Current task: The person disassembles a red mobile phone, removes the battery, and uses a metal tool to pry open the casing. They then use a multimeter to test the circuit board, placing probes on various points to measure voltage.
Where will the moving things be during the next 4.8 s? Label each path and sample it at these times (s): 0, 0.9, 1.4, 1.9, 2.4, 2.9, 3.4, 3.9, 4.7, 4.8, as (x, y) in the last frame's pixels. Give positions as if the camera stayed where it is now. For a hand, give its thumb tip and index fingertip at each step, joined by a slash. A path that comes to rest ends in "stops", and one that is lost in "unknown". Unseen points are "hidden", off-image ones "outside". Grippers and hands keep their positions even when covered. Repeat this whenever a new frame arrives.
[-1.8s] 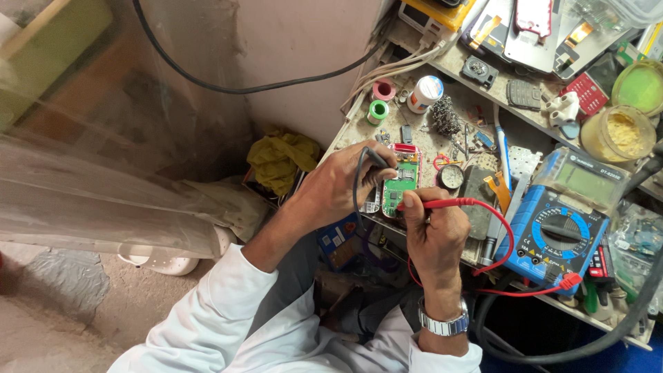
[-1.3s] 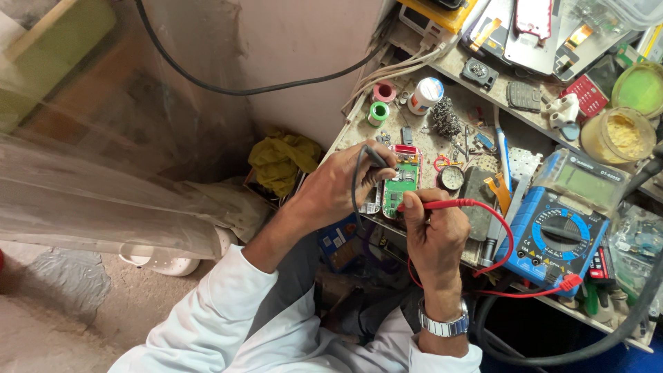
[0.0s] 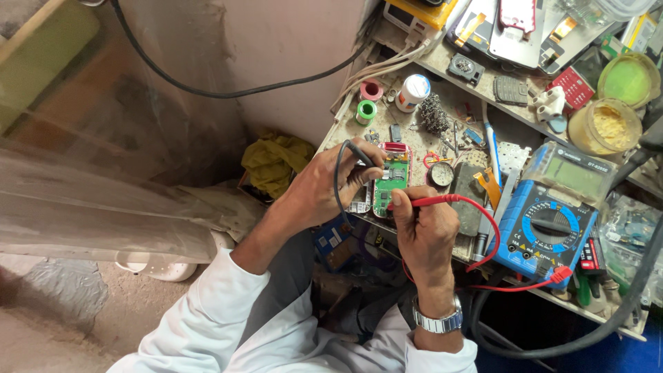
black multimeter probe: (362, 155) (363, 178) stops
left hand: (379, 175)/(378, 159) (378, 207)/(374, 188) stops

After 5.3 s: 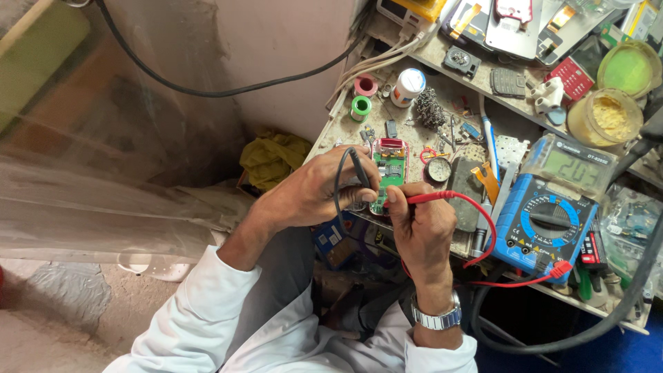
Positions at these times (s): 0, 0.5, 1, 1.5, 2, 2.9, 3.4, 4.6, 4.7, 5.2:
red multimeter probe: (422, 198) (422, 198) (422, 198) (422, 198) (422, 198) (422, 198) (422, 198) (433, 194) (439, 196) (428, 198)
right hand: (389, 189)/(398, 193) (388, 188)/(399, 194) (388, 188)/(398, 194) (389, 189)/(398, 193) (387, 189)/(397, 195) (388, 189)/(398, 194) (390, 189)/(398, 193) (407, 181)/(411, 178) (411, 184)/(413, 185) (398, 188)/(406, 193)

